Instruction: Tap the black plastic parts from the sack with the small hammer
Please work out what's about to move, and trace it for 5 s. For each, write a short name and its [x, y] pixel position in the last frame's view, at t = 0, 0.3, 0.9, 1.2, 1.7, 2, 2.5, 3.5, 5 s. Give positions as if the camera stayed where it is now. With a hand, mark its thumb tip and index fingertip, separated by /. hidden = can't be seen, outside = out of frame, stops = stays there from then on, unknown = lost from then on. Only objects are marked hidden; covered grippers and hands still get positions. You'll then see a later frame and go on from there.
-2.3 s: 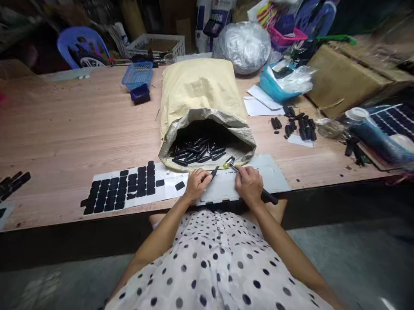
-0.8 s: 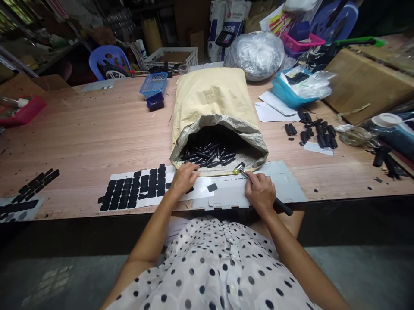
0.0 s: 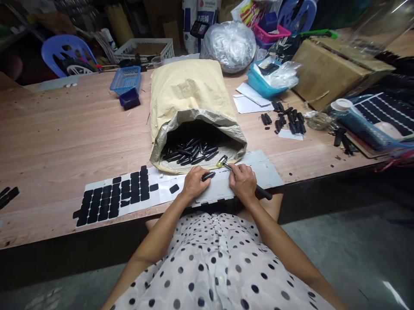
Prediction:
small hammer with black handle: [246, 179] [248, 179] [246, 184] [240, 193] [239, 194] [246, 183] [250, 175] stops
left hand: [209, 178]/[211, 174] [208, 180]/[209, 175] [209, 179]/[212, 175] [209, 179]/[212, 176] [210, 179]/[213, 176] [211, 178]/[212, 176] [205, 170]/[204, 181] [218, 212]/[217, 210] [213, 179]/[215, 173]
right hand: [233, 171]/[228, 165] [233, 172]/[229, 165] [236, 173]/[229, 165] [230, 184]/[222, 176] [226, 185]/[217, 177] [234, 172]/[227, 165] [237, 166]/[232, 160] stops

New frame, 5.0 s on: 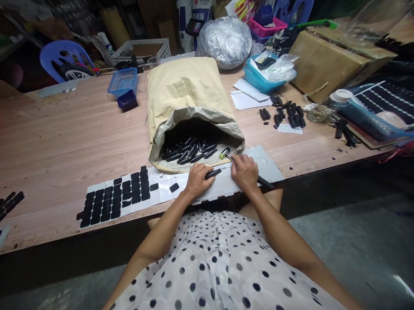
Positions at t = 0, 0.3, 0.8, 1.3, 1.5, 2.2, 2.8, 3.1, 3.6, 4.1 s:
small hammer with black handle: [248, 171] [249, 171] [249, 170] [250, 177] [244, 187] [240, 190] [249, 172] stops
black plastic part: [213, 174] [211, 174] [213, 173] [214, 174] [215, 173] [213, 173] [214, 174] [213, 175] [230, 208] hidden
left hand: [213, 177]/[214, 171] [212, 177]/[211, 172] [212, 177]/[212, 172] [212, 177]/[213, 172] [212, 177]/[213, 172] [213, 177]/[215, 173] [212, 177]/[213, 173] [210, 172]/[212, 174] [224, 206]/[225, 205] [222, 208]/[223, 208]
right hand: [233, 163]/[230, 156] [234, 163]/[231, 156] [235, 162]/[232, 156] [240, 166]/[234, 158] [233, 178]/[227, 169] [228, 181]/[219, 173] [236, 162]/[231, 157] stops

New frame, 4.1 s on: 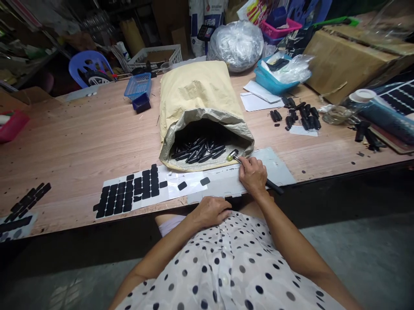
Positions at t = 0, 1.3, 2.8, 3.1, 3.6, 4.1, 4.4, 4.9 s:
small hammer with black handle: [257, 174] [258, 175] [251, 190] [250, 189] [257, 175] [257, 172] stops
black plastic part: hidden [217, 176] [219, 175] [219, 175] [218, 175] [217, 173] [228, 188] hidden
left hand: [228, 209]/[230, 209] [218, 178]/[218, 175] [219, 177]/[220, 174] [219, 178]/[220, 174] [219, 174]/[219, 174] [213, 169]/[212, 179] [226, 188]/[225, 190] [230, 211]/[226, 209]
right hand: [241, 165]/[237, 158] [242, 166]/[239, 159] [238, 180]/[230, 172] [237, 180]/[228, 173] [243, 165]/[236, 159] [241, 163]/[238, 157] stops

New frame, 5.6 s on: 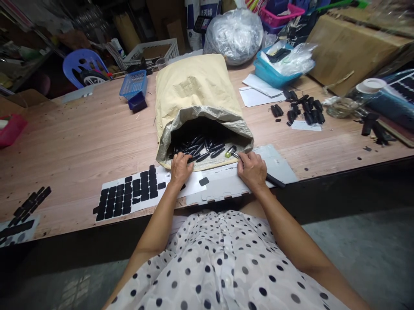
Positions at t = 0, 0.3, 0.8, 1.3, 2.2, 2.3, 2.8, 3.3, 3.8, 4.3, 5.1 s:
small hammer with black handle: [257, 169] [257, 169] [255, 169] [257, 169] [257, 169] [257, 168] [253, 187] [249, 190] [260, 177] [261, 173] [260, 172]
black plastic part: [193, 158] [193, 158] [200, 160] [217, 173] [219, 173] [220, 173] [222, 174] [220, 173] [221, 171] [217, 169] hidden
left hand: [190, 162]/[192, 158] [189, 163]/[190, 159] [197, 167]/[198, 161] [212, 177]/[215, 173] [216, 178]/[218, 172] [217, 177]/[218, 172] [218, 177]/[220, 173] [218, 177]/[220, 173] [218, 174]/[219, 173] [212, 167]/[209, 178] [229, 210]/[228, 206]
right hand: [240, 161]/[237, 155] [240, 161]/[237, 155] [239, 162]/[237, 155] [240, 161]/[237, 154] [240, 160]/[238, 154] [241, 160]/[238, 154] [241, 175]/[234, 165] [236, 180]/[227, 172] [244, 164]/[238, 158] stops

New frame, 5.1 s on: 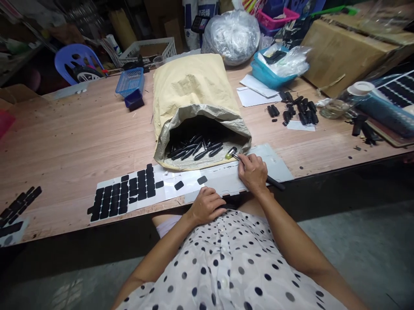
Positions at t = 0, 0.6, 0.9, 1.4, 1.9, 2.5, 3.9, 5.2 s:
small hammer with black handle: [257, 171] [257, 171] [256, 171] [255, 171] [256, 170] [247, 187] [257, 170] [256, 168]
black plastic part: hidden [200, 156] [200, 155] [209, 167] [218, 173] [218, 173] [212, 166] hidden
left hand: [226, 209]/[225, 205] [224, 204]/[225, 199] [200, 160]/[199, 157] [208, 169]/[206, 166] [216, 175]/[216, 172] [217, 176]/[218, 172] [206, 166]/[213, 174] [219, 207]/[214, 205]
right hand: [240, 162]/[237, 156] [240, 162]/[237, 156] [240, 162]/[236, 156] [239, 162]/[235, 156] [240, 160]/[236, 155] [234, 177]/[226, 170] [240, 161]/[237, 155] [239, 159]/[235, 154]

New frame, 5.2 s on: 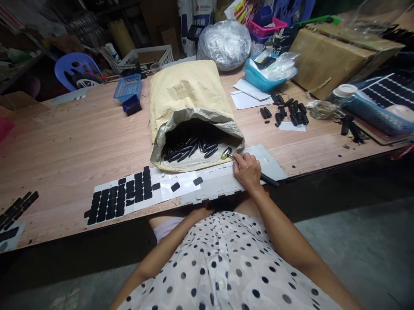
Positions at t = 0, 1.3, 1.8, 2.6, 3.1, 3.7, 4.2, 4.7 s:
small hammer with black handle: [252, 169] [251, 169] [249, 178] [242, 189] [255, 171] stops
black plastic part: hidden [214, 172] [217, 172] [218, 171] [216, 166] [213, 168] [230, 215] hidden
left hand: [217, 209]/[212, 207] [213, 175]/[212, 173] [214, 174]/[215, 170] [216, 174]/[217, 172] [210, 168]/[213, 174] [205, 168]/[207, 179] [225, 209]/[222, 219] unknown
right hand: [235, 161]/[232, 156] [235, 160]/[231, 156] [237, 165]/[231, 158] [228, 180]/[220, 173] [239, 161]/[234, 157] stops

